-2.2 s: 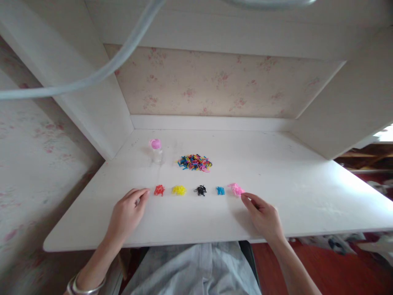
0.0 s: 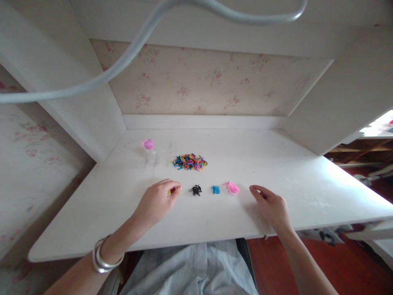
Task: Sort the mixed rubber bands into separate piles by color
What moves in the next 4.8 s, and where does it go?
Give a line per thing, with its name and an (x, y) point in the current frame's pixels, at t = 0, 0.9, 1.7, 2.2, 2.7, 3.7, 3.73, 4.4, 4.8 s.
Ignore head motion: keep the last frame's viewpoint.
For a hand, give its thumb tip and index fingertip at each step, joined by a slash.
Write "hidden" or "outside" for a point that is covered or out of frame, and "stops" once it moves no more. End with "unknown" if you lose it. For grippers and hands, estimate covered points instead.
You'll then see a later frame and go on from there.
left hand: (180, 188)/(181, 191) (196, 166)/(195, 166) (234, 183)/(228, 186) (155, 183)/(156, 180) (132, 198)/(134, 196) (134, 200)/(136, 200) (134, 200)/(136, 200) (135, 200)/(137, 200) (137, 200)/(139, 201)
right hand: (252, 189)/(250, 189) (250, 197)/(247, 197) (251, 197)/(247, 197) (249, 192)/(246, 192) (202, 173)/(201, 171) (204, 166)/(203, 165) (204, 166)/(203, 165) (212, 166)/(211, 166) (210, 172)/(209, 174)

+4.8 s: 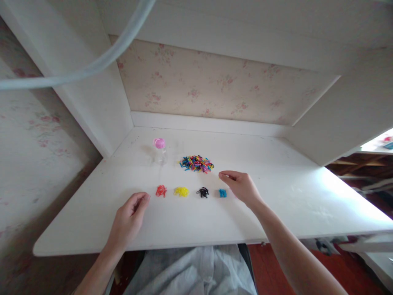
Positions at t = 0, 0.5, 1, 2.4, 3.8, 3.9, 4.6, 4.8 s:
yellow rubber band: (219, 175) (181, 188) hidden hidden hidden hidden hidden hidden
left hand: (148, 198)/(148, 199) (149, 199)/(150, 201) (155, 197)/(155, 198) (215, 188)/(212, 191) (153, 198)/(153, 196) (154, 198)/(154, 197) stops
right hand: (221, 174)/(219, 176) (185, 185)/(183, 190) (218, 191)/(216, 200) (233, 209)/(227, 209) (221, 208)/(217, 213) (218, 204)/(215, 209) (214, 169)/(214, 172) (213, 169)/(212, 170)

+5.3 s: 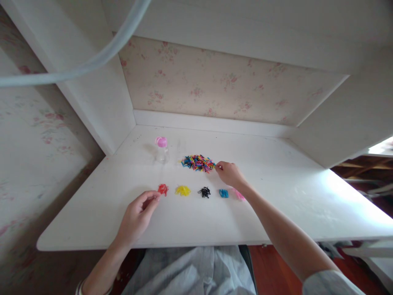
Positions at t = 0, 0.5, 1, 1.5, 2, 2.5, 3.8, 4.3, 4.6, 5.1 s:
blue rubber band: (214, 166) (225, 188) hidden hidden hidden hidden hidden hidden hidden hidden
blue rubber band: hidden hidden hidden hidden (186, 165) (203, 174) hidden hidden hidden hidden
left hand: (159, 199)/(158, 196) (159, 199)/(159, 197) (160, 199)/(160, 196) (185, 178)/(187, 177) (185, 166)/(184, 167) (201, 172)/(200, 174) (155, 197)/(154, 196) (156, 199)/(157, 197) stops
right hand: (217, 167)/(216, 169) (231, 190)/(228, 195) (241, 193)/(239, 200) (251, 207)/(247, 209) (250, 207)/(246, 209) (250, 206)/(245, 208) (240, 203)/(236, 203) (226, 193)/(219, 194) (222, 183)/(215, 182) (210, 167)/(210, 170)

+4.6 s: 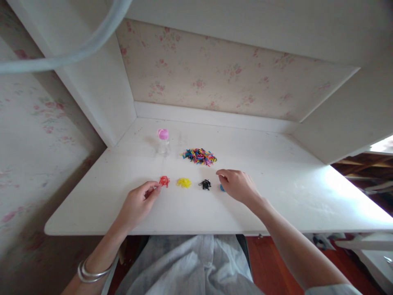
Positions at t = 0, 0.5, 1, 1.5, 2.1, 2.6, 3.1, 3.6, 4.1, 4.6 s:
pink rubber band: hidden hidden (217, 159) (246, 174) hidden hidden hidden hidden hidden hidden
left hand: (160, 190)/(160, 188) (159, 189)/(160, 188) (159, 190)/(160, 188) (161, 191)/(161, 189) (190, 184)/(189, 184) (212, 166)/(207, 167) (209, 159)/(206, 161) (201, 151)/(198, 154) (198, 152)/(195, 157) (196, 154)/(196, 157)
right hand: (223, 176)/(216, 175) (212, 161)/(211, 163) (220, 158)/(218, 161) (250, 177)/(246, 179) (255, 190)/(248, 189) (259, 187)/(253, 187) stops

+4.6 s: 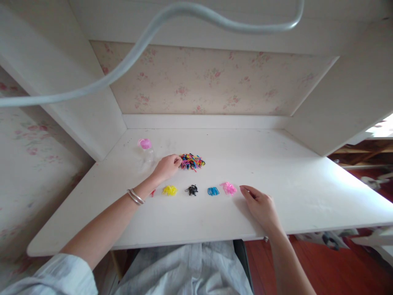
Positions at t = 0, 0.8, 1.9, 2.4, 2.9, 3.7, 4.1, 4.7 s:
pink rubber band: (184, 162) (191, 180) (228, 182) (234, 183) hidden hidden hidden hidden
left hand: (181, 160)/(181, 163) (187, 176)/(188, 179) (226, 182)/(226, 185) (232, 179)/(230, 181) (224, 174)/(221, 180) (136, 200)/(125, 215) (139, 202)/(128, 216) (140, 202)/(130, 215)
right hand: (243, 189)/(240, 189) (198, 182)/(193, 183) (243, 192)/(238, 192) (244, 192)/(239, 188) (245, 193)/(236, 187) (207, 172)/(206, 169) (195, 167)/(194, 163) (206, 167)/(207, 169)

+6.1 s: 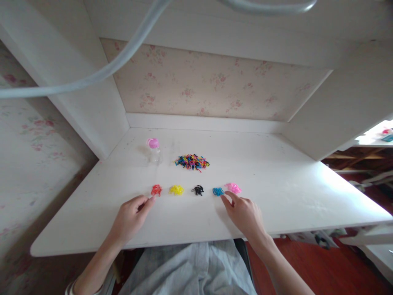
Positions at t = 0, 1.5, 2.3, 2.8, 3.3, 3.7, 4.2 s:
left hand: (153, 202)/(143, 214) (197, 169)/(194, 169) (200, 164)/(198, 168) (221, 187)/(222, 191) (208, 177)/(209, 180) (153, 203)/(154, 200) (148, 203)/(151, 201)
right hand: (224, 197)/(224, 195) (240, 206)/(239, 207) (241, 207)/(239, 207) (241, 207)/(239, 207) (240, 207)/(238, 208) (233, 195)/(231, 201) (194, 170)/(196, 171)

